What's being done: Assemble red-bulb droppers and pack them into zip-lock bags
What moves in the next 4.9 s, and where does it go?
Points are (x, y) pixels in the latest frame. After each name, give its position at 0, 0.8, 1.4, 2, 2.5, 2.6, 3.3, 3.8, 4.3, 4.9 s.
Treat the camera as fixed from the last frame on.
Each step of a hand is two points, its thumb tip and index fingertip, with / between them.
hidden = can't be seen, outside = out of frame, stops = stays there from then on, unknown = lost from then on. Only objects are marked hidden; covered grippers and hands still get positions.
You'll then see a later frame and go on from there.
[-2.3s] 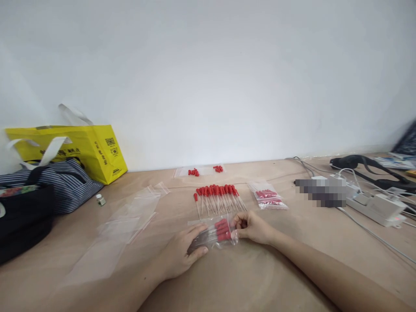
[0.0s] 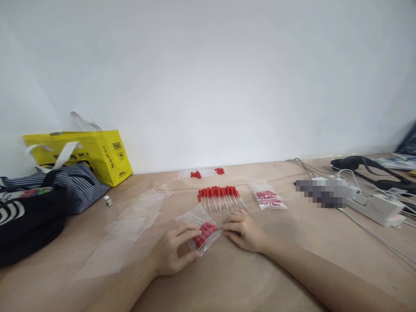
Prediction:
clear zip-lock bag: (200, 231) (193, 225) (194, 224) (193, 221) (191, 222) (190, 223) (190, 228) (263, 193) (259, 190) (259, 189)
clear zip-lock bag: hidden hidden hidden hidden hidden hidden hidden (142, 216) (139, 220) (190, 244)
left hand: (196, 249)/(202, 235) (180, 247)/(191, 245) (185, 243)/(191, 242) (186, 243)/(192, 241) (182, 242)/(191, 241) (182, 243)/(189, 242) (179, 243)/(184, 236) (154, 222)/(142, 215) (146, 222)/(145, 231) (191, 251)/(193, 254)
right hand: (226, 234)/(219, 231) (214, 230)/(213, 230) (213, 228)/(216, 231) (196, 237)/(197, 238) (204, 229)/(206, 233) (209, 226)/(209, 229) (205, 233)/(200, 230) (273, 189)/(266, 186) (276, 196)/(267, 194) (229, 204)/(226, 204)

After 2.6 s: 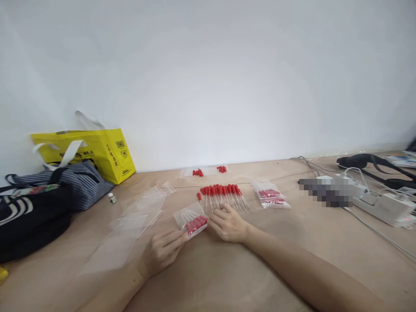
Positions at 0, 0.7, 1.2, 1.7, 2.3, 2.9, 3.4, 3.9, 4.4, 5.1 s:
clear zip-lock bag: (191, 221) (191, 225) (265, 191) (262, 188) stops
clear zip-lock bag: hidden hidden (144, 213) (142, 217) (191, 241) (181, 251) (194, 239) (198, 240) (203, 240) (206, 243)
red-bulb dropper: (201, 203) (201, 203) (201, 203) (201, 203) (201, 203) (197, 199) (241, 207) (231, 214) (216, 236) (208, 244)
left hand: (183, 240)/(191, 239) (180, 241)/(185, 233) (156, 219)/(145, 212) (149, 219)/(148, 228) (192, 249)/(195, 251) (175, 265)/(187, 232) (206, 252)/(206, 219) (209, 254)/(211, 218) (205, 249)/(206, 224) (200, 259)/(206, 231)
right hand: (210, 224)/(210, 227) (206, 231)/(201, 228) (275, 188)/(269, 185) (279, 195)/(270, 192) (230, 202)/(227, 202) (198, 195)/(199, 195) (244, 197)/(248, 189) (236, 207)/(238, 203) (225, 232)/(225, 228) (227, 213)/(226, 216)

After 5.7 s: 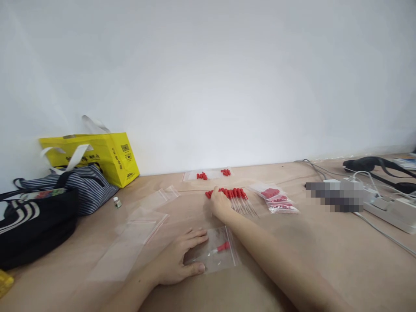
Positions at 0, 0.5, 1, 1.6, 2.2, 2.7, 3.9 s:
red-bulb dropper: (216, 200) (253, 213) (230, 231) (213, 246) stops
red-bulb dropper: hidden hidden hidden hidden (230, 201) (245, 207) (229, 232)
left hand: (205, 270)/(210, 237) (208, 269)/(213, 238) (206, 268)/(209, 229) (205, 268)/(207, 229) (206, 268)/(209, 230) (207, 271)/(210, 232) (212, 272)/(214, 230)
right hand: (218, 201)/(215, 194) (250, 206)/(256, 193) (238, 219)/(238, 220) (230, 234)/(228, 241) (227, 197)/(226, 194) (249, 199)/(250, 192) (239, 221)/(244, 223)

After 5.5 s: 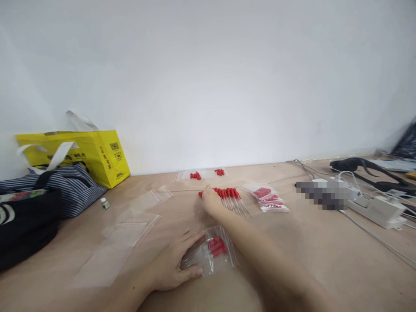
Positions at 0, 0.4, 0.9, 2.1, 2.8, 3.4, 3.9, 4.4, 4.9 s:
clear zip-lock bag: (208, 253) (209, 254) (216, 246) (213, 242) (215, 249) (215, 247) stops
red-bulb dropper: hidden (205, 202) (249, 216) (216, 241) hidden hidden hidden hidden hidden
red-bulb dropper: hidden hidden hidden (244, 203) (241, 200) (247, 202) (244, 222) (223, 238) (215, 242)
left hand: (202, 272)/(206, 234) (202, 272)/(205, 234) (209, 266)/(212, 231) (211, 258)/(212, 229) (210, 269)/(214, 236) (209, 266)/(215, 235) (211, 263)/(216, 234) stops
right hand: (208, 197)/(206, 193) (205, 199)/(204, 194) (248, 207)/(252, 197) (228, 232)/(227, 240) (235, 190)/(234, 193) (249, 186)/(248, 183) (252, 207)/(253, 207) (233, 235)/(233, 231) (228, 239)/(229, 245)

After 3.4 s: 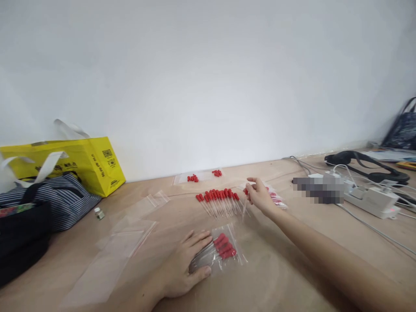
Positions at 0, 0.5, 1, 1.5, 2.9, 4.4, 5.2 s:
clear zip-lock bag: (215, 251) (217, 250) (217, 248) (215, 249) (206, 248) (199, 227) (199, 225)
red-bulb dropper: (245, 202) (243, 223) (222, 242) (214, 246) hidden hidden hidden
left hand: (209, 271)/(215, 239) (211, 269)/(216, 237) (211, 267)/(215, 236) (210, 268)/(215, 236) (211, 270)/(219, 248) (184, 249)/(190, 247) (199, 243)/(206, 241)
right hand: (246, 186)/(245, 182) (250, 207)/(251, 207) (232, 237)/(232, 233) (228, 241)/(229, 248) (230, 249)/(218, 242) (217, 232)/(211, 234) (218, 234)/(215, 236)

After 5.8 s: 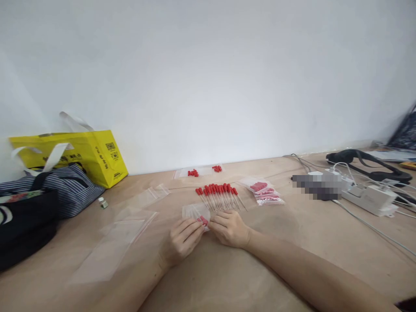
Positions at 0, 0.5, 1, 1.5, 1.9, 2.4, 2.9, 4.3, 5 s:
clear zip-lock bag: (196, 217) (196, 218) (196, 218) (195, 219) (195, 219) (198, 217) (256, 181) stops
clear zip-lock bag: hidden hidden hidden hidden hidden hidden (114, 252) (169, 234) (194, 244)
red-bulb dropper: hidden hidden hidden hidden hidden hidden (235, 198) (244, 191) (237, 209)
left hand: (201, 231)/(206, 230) (195, 232)/(200, 232) (179, 237)/(184, 237) (183, 235)/(187, 236) (190, 238)/(195, 238) (173, 228)/(180, 218) (186, 225)/(189, 225) (181, 245)/(181, 231) (207, 256)/(202, 221)
right hand: (212, 228)/(210, 230) (214, 229)/(210, 233) (216, 228)/(211, 231) (206, 229)/(205, 231) (202, 233)/(203, 237) (217, 213)/(218, 217) (270, 182)/(274, 184) (243, 197)/(241, 183) (241, 201)/(244, 196)

